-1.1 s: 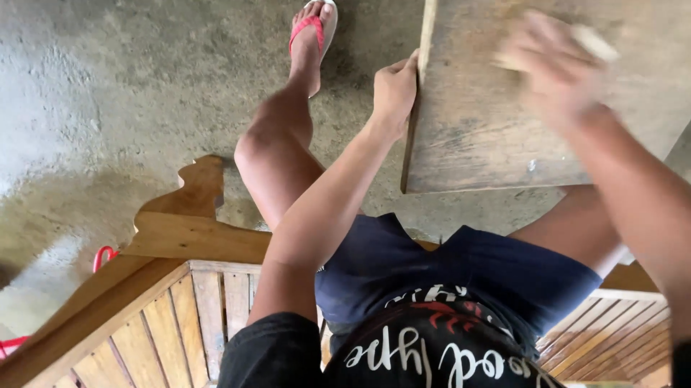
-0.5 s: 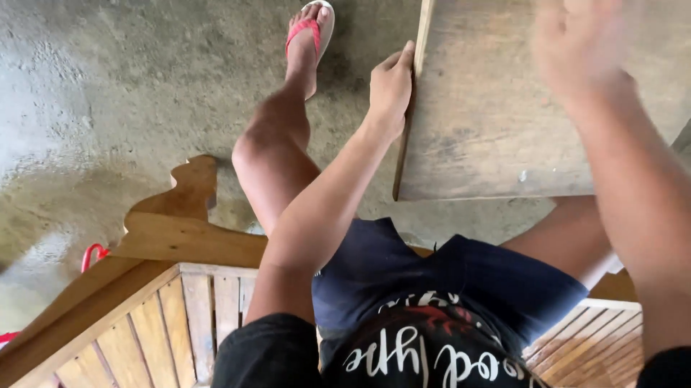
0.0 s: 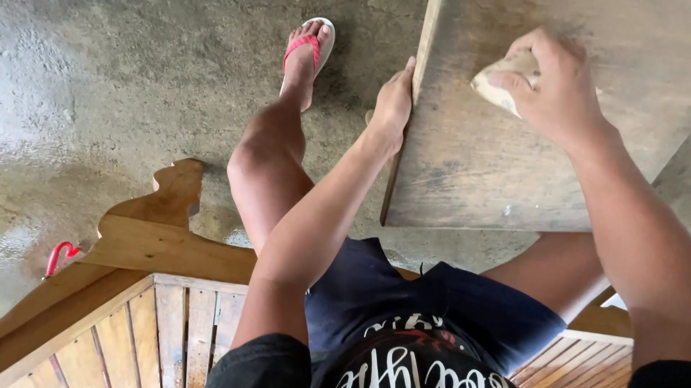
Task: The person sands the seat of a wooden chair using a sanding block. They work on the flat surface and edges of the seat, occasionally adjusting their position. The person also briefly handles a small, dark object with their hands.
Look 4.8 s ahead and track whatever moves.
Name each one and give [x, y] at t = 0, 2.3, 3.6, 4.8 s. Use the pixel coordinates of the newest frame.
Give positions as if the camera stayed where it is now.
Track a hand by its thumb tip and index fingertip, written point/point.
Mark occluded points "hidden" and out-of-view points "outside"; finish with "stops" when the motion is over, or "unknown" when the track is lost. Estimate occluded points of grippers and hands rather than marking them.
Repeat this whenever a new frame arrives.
folded reddish sandpaper with tan backing: [505, 84] hidden [504, 130] [443, 194]
left hand: [413, 59]/[428, 74] [418, 66]/[431, 78] [415, 45]/[428, 40] [442, 57]/[436, 53]

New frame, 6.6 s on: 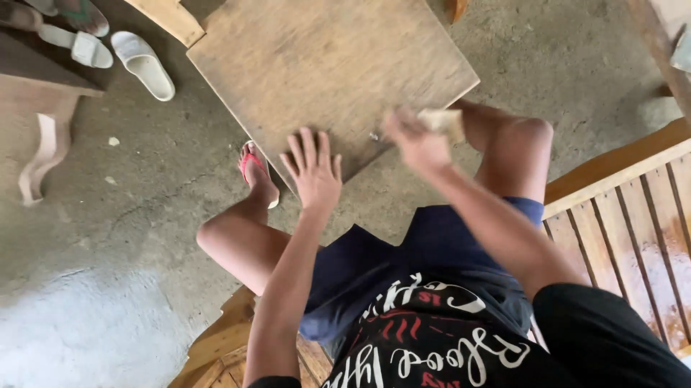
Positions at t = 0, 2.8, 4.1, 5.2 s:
folded reddish sandpaper with tan backing: [437, 124] [420, 127] [314, 213] [347, 186]
left hand: [338, 155]/[322, 132] [297, 155]/[259, 150] [348, 197]/[355, 171] [354, 193]/[372, 164]
right hand: [393, 125]/[395, 113] [387, 142]/[381, 128] [457, 94]/[455, 90] [444, 80]/[449, 74]

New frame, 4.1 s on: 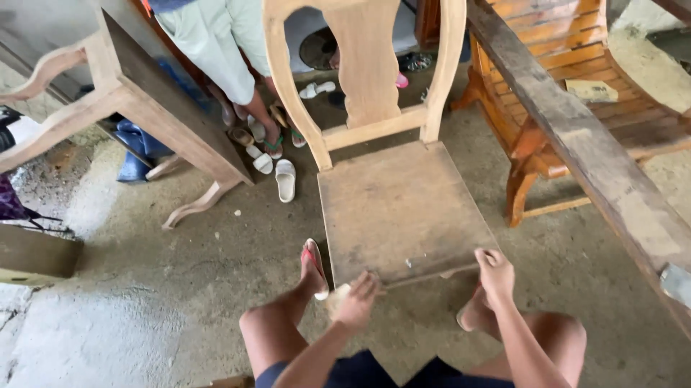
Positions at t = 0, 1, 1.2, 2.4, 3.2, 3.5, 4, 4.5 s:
folded reddish sandpaper with tan backing: [341, 297] [374, 284] [352, 278] [380, 275] [426, 266] [436, 270] [444, 263] [466, 254]
left hand: [372, 299]/[385, 279] [377, 291]/[400, 277] [366, 291]/[370, 282] [389, 277]/[408, 266] [454, 278]/[460, 280] [461, 280]/[472, 272] [478, 278]/[481, 275] [492, 263]/[501, 254]
right hand: [476, 250]/[478, 250] [472, 241]/[477, 239] [472, 236]/[481, 239] [473, 238]/[479, 241] [494, 262]/[505, 253] unknown

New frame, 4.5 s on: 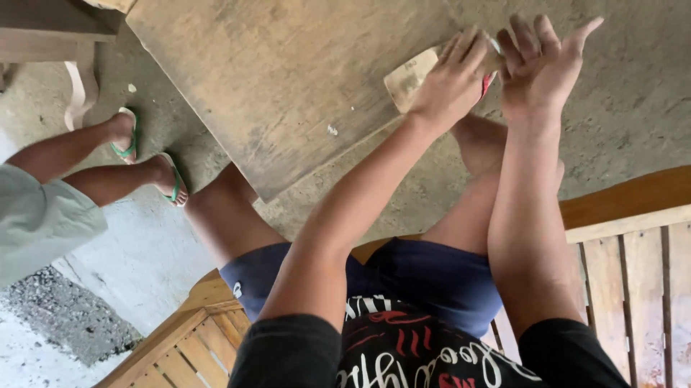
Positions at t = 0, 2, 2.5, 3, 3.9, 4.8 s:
folded reddish sandpaper with tan backing: [419, 79] [283, 148] [341, 79] [375, 67] [269, 196] [221, 202]
left hand: [463, 82]/[477, 60] [189, 121]/[226, 118] [197, 137]/[223, 123] [207, 140]/[215, 136] [246, 132]/[260, 131] [233, 129]/[242, 124]
right hand: [603, 31]/[532, 17] [273, 175]/[256, 154] [342, 98]/[313, 81] [357, 72]/[343, 49] [253, 203]/[265, 191] [210, 177]/[201, 189]

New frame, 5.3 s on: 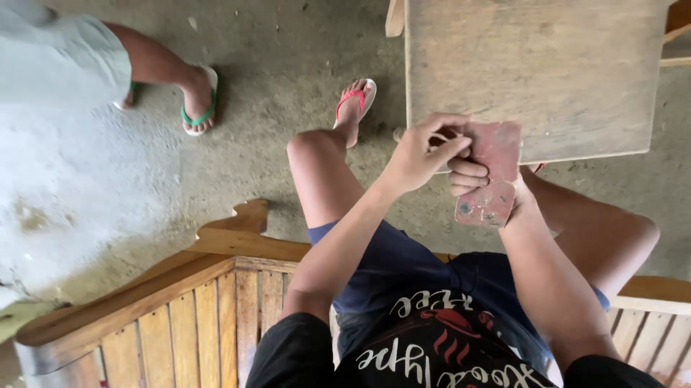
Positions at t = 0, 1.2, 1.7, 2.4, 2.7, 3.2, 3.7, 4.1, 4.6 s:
folded reddish sandpaper with tan backing: [488, 172] [560, 291] [558, 321] [538, 314] [553, 268] [508, 260] [502, 264] stops
left hand: [466, 142]/[469, 120] [562, 311]/[594, 295] [555, 299]/[574, 297] [575, 306]/[586, 285] [589, 311]/[598, 266] [556, 283]/[584, 295] [555, 284]/[563, 303] [548, 281]/[546, 301] [539, 281]/[548, 292]
right hand: [471, 144]/[471, 153] [532, 285]/[551, 274] [558, 308]/[583, 298] [560, 286]/[562, 274] [559, 260]/[563, 264] [597, 304]/[613, 289] [579, 306]/[589, 299] [570, 303]/[584, 306] [580, 304]/[585, 324]

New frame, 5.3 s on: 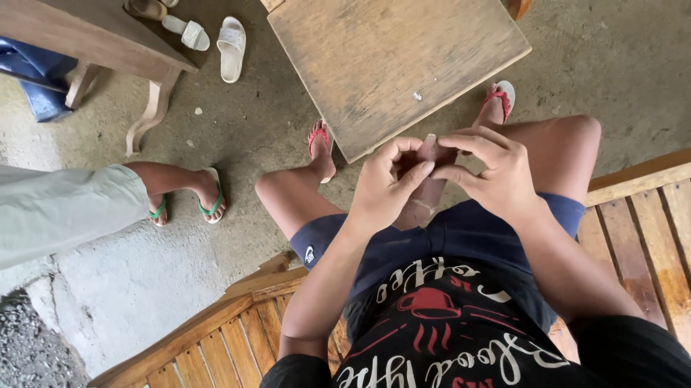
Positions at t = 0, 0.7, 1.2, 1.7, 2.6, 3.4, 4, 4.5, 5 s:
folded reddish sandpaper with tan backing: [423, 185] [431, 169] [431, 162] [429, 165] [428, 162] [432, 167] [425, 174] [442, 179] [430, 169]
left hand: [433, 165]/[425, 148] [431, 174]/[430, 159] [429, 167]/[431, 146] [427, 164]/[431, 159] [422, 164]/[429, 145] [427, 169]/[432, 158] [427, 168]/[429, 132] [437, 173]/[446, 144] [409, 150]/[415, 130]
right hand: [433, 168]/[439, 138] [432, 171]/[438, 156] [439, 163]/[444, 147] [434, 165]/[433, 159] [433, 161]/[435, 155] [433, 165]/[436, 159] [435, 163]/[437, 159] [451, 154]/[453, 159] [462, 155]/[475, 129]

